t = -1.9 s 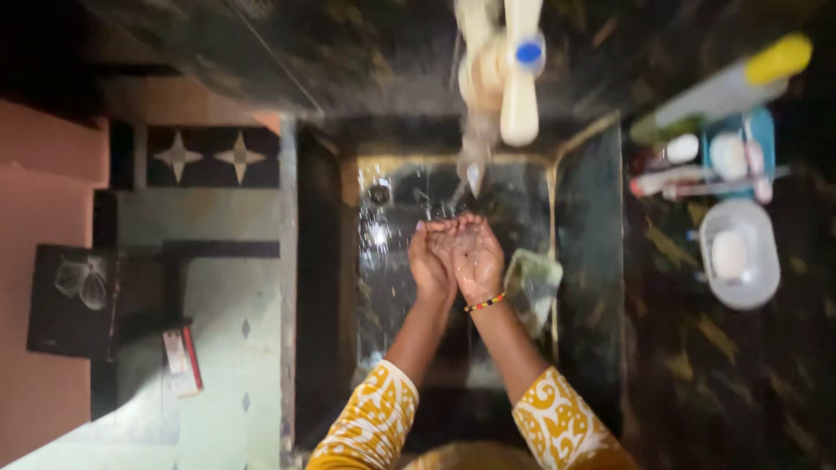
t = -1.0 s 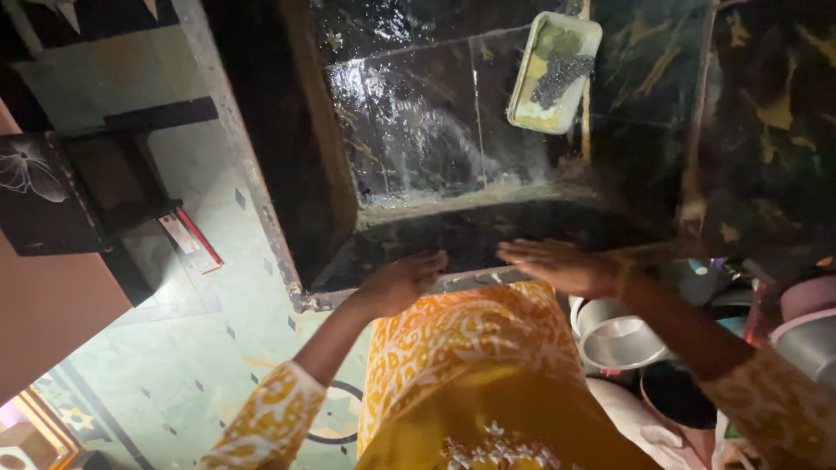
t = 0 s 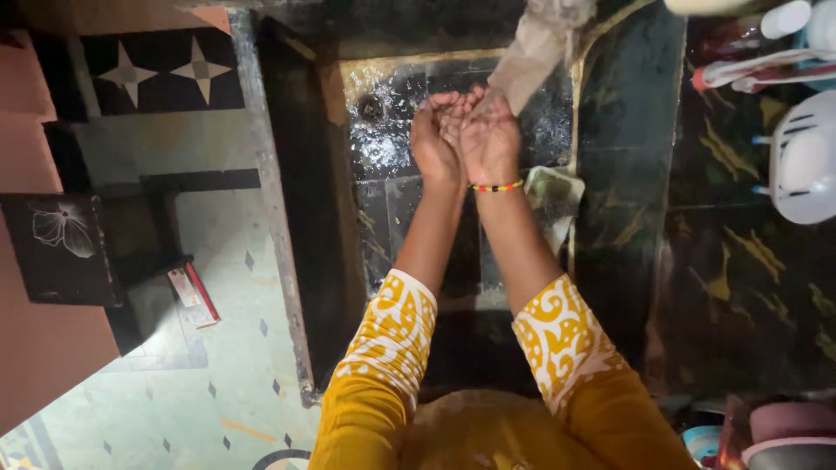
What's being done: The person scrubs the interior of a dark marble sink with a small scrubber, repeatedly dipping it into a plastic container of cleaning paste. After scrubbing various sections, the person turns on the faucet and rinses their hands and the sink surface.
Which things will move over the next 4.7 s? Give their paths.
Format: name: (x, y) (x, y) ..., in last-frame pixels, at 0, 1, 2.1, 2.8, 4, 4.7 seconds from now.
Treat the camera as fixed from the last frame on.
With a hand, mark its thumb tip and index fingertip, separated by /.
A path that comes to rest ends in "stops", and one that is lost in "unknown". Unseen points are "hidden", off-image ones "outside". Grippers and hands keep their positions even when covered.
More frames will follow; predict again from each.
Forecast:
left hand: (422, 102)/(445, 96) (436, 94)/(461, 97) (483, 177)/(500, 187) (430, 67)/(451, 72) (406, 232)/(414, 244) (434, 225)/(445, 223)
right hand: (497, 95)/(487, 93) (516, 109)/(505, 93) (527, 205)/(515, 204) (513, 68)/(492, 62) (450, 232)/(441, 238) (505, 240)/(487, 243)

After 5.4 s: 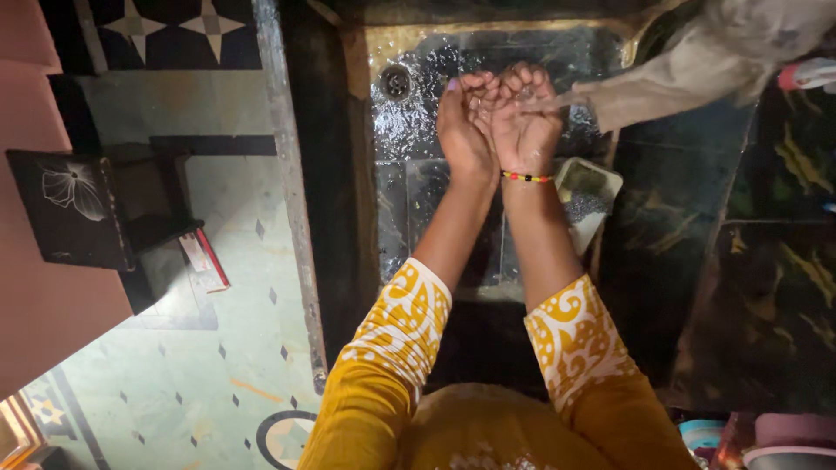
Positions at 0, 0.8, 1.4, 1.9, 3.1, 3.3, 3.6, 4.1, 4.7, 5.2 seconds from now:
left hand: (451, 84)/(475, 81) (440, 110)/(457, 114) (406, 334)/(398, 335) (480, 113)/(504, 108) (474, 64)/(497, 70) (478, 68)/(503, 76) (483, 189)/(491, 201) (455, 210)/(468, 212) (447, 75)/(474, 76) (457, 73)/(482, 80)
right hand: (538, 76)/(534, 83) (525, 110)/(515, 101) (448, 332)/(442, 327) (572, 102)/(557, 101) (569, 80)/(556, 67) (570, 91)/(565, 80) (556, 208)/(545, 215) (573, 245)/(562, 233) (554, 87)/(544, 75) (555, 92)/(535, 72)

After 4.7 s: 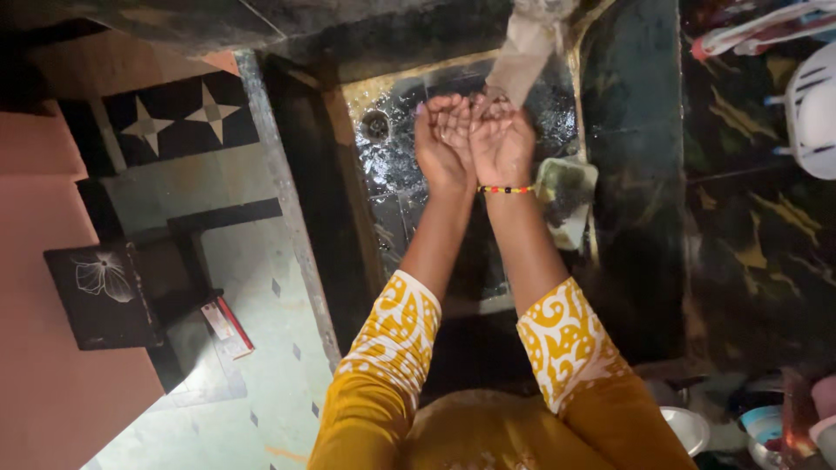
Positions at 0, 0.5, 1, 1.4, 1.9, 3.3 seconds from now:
left hand: (421, 109)/(443, 105) (429, 106)/(450, 108) (437, 99)/(462, 101) (538, 147)/(560, 151) (581, 303)/(588, 305) (428, 77)/(450, 60)
right hand: (512, 104)/(501, 96) (514, 107)/(494, 95) (515, 108)/(504, 103) (596, 161)/(576, 152) (600, 306)/(601, 305) (509, 72)/(489, 53)

